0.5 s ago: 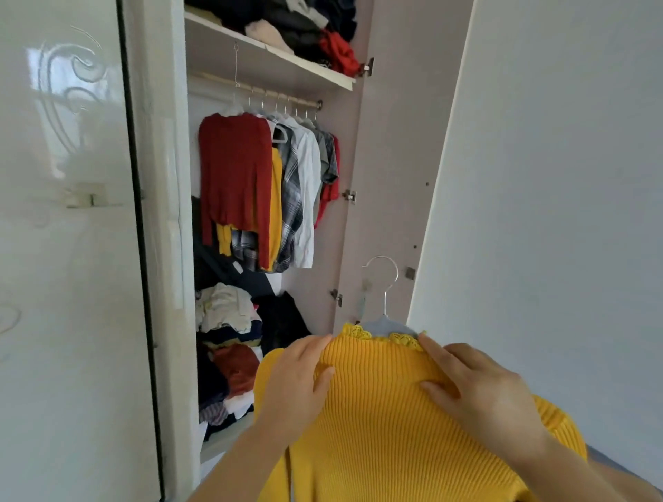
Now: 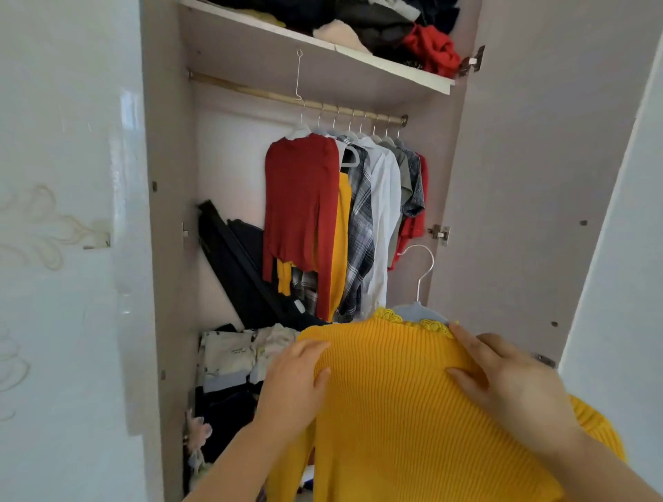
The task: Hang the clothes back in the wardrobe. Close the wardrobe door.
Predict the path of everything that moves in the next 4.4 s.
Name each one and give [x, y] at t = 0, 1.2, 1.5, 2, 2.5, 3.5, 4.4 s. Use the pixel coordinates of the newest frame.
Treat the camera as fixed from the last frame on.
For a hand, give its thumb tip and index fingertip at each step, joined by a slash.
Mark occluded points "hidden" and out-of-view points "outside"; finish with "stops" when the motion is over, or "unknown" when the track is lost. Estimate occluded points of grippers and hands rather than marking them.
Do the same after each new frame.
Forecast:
yellow ribbed sweater on a hanger: [404, 424] [294, 190] [285, 170] [282, 163] [284, 172] [304, 186] [304, 186]
left hand: [329, 363]/[329, 330] [245, 210]/[243, 195] [235, 189]/[233, 174] [232, 167]/[229, 153] [236, 172]/[233, 157] [255, 256]/[248, 241] [231, 182]/[220, 145]
right hand: [453, 383]/[456, 328] [298, 158]/[298, 140] [288, 130]/[288, 117] [288, 119]/[285, 110] [288, 135]/[288, 123] [285, 247]/[283, 229] [251, 199]/[248, 161]

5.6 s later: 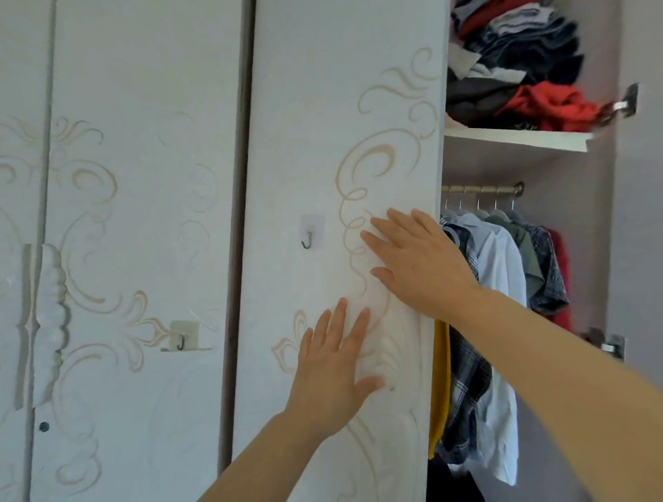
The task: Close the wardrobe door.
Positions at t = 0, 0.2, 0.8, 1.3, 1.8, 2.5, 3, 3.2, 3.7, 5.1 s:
white patterned wardrobe door (left-hinged): [340, 254] [345, 259] [339, 255] [333, 263] [342, 285] stops
white patterned wardrobe door (right-hinged): [639, 248] [639, 248] [639, 248] [639, 248] [639, 248] [639, 248] outside outside [584, 290] [527, 299]
left hand: [391, 372]/[366, 307] [412, 357]/[389, 300] [381, 334]/[380, 293] [368, 353]/[370, 305] [485, 342]/[480, 302] outside outside outside [582, 284]/[569, 259] [443, 309]/[441, 273]
right hand: [369, 264]/[363, 224] [394, 268]/[385, 236] [401, 277]/[393, 252] [395, 274]/[392, 253] [529, 321]/[536, 287] outside outside outside [581, 366]/[588, 321] [451, 349]/[454, 313]

